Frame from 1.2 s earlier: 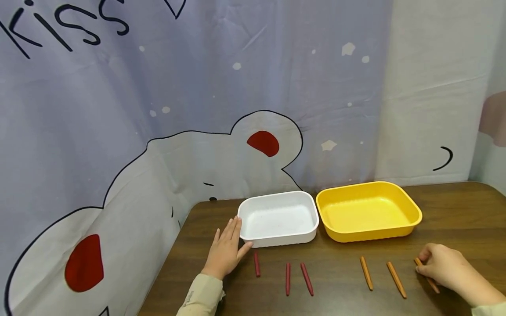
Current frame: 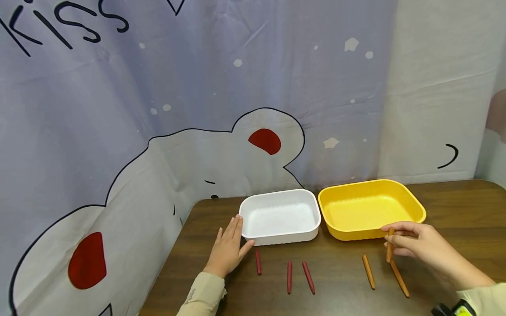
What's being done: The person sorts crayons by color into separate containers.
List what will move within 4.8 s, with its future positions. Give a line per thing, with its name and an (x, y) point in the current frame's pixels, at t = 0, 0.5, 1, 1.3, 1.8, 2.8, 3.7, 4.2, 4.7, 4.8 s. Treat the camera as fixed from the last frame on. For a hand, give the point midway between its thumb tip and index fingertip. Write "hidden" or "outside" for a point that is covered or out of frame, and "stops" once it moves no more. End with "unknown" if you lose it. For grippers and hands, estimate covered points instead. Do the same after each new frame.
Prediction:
orange crayon: (390, 246) (376, 226) (356, 206) (347, 206) (336, 218) (329, 218) stops
right hand: (378, 233) (365, 211) (346, 195) (338, 197) (325, 211) (331, 207) (360, 227) (372, 243) (387, 261) (387, 263)

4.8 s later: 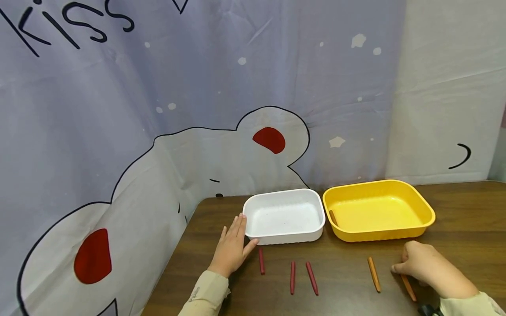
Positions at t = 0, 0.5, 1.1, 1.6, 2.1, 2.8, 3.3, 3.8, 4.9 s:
orange crayon: (407, 284) (407, 284) (403, 275) (392, 267) (384, 264) (372, 239) (365, 214) (354, 216) (338, 219)
right hand: (393, 266) (394, 269) (384, 256) (374, 249) (367, 247) (359, 224) (354, 201) (344, 204) (344, 211)

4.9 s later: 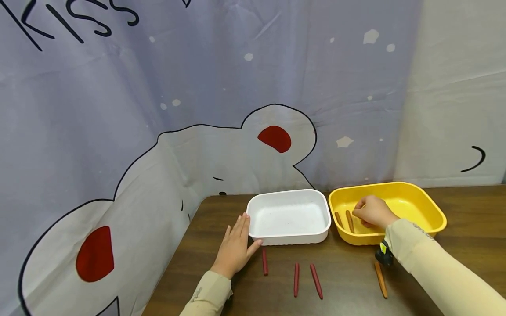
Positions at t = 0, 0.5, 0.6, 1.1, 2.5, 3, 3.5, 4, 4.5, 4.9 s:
orange crayon: (381, 280) (381, 280) (381, 280) (381, 280) (381, 280) (384, 280) (377, 271) (371, 267) (368, 262) (364, 255)
right hand: (350, 213) (352, 210) (353, 209) (362, 222) (372, 267) (371, 267) (364, 260) (359, 254) (356, 249) (354, 242)

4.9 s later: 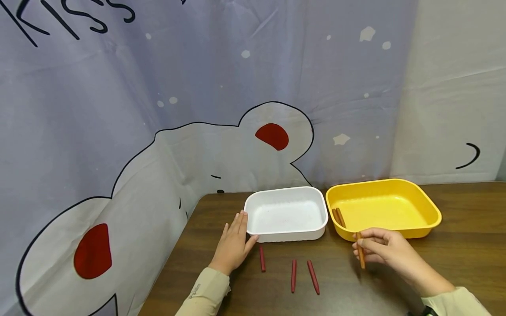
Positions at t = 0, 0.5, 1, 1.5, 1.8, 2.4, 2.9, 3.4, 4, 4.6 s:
orange crayon: (361, 251) (367, 228) (366, 211) (363, 211) (361, 217) (359, 220) (358, 215) stops
right hand: (351, 238) (360, 216) (357, 200) (355, 203) (352, 210) (353, 210) (352, 206) (346, 210) (328, 225) (320, 230)

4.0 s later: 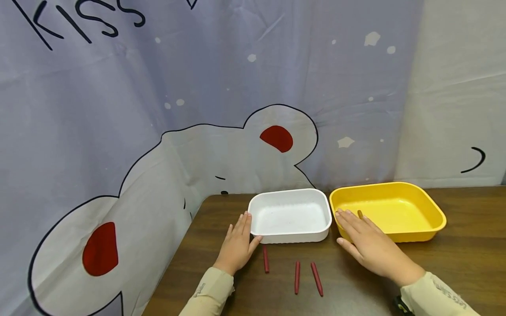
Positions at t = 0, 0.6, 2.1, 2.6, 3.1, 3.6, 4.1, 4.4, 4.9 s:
red crayon: (266, 260) (266, 260) (266, 260) (265, 255) (269, 251) (274, 252) (286, 247) (288, 230) (290, 209)

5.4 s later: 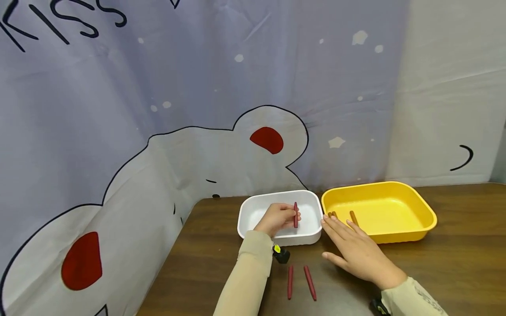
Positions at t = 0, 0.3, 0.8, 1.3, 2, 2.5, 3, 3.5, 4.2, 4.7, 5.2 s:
red crayon: (296, 215) (301, 221) (315, 221) stops
red crayon: (290, 283) (290, 283) (290, 283) (290, 283) (290, 283) (290, 283) (290, 281) (287, 281) (286, 263) (289, 247) (293, 225)
left hand: (295, 211) (300, 218) (295, 210) (284, 212) (286, 244) (288, 262) (289, 271) (287, 269) (287, 250) (288, 233) (291, 213)

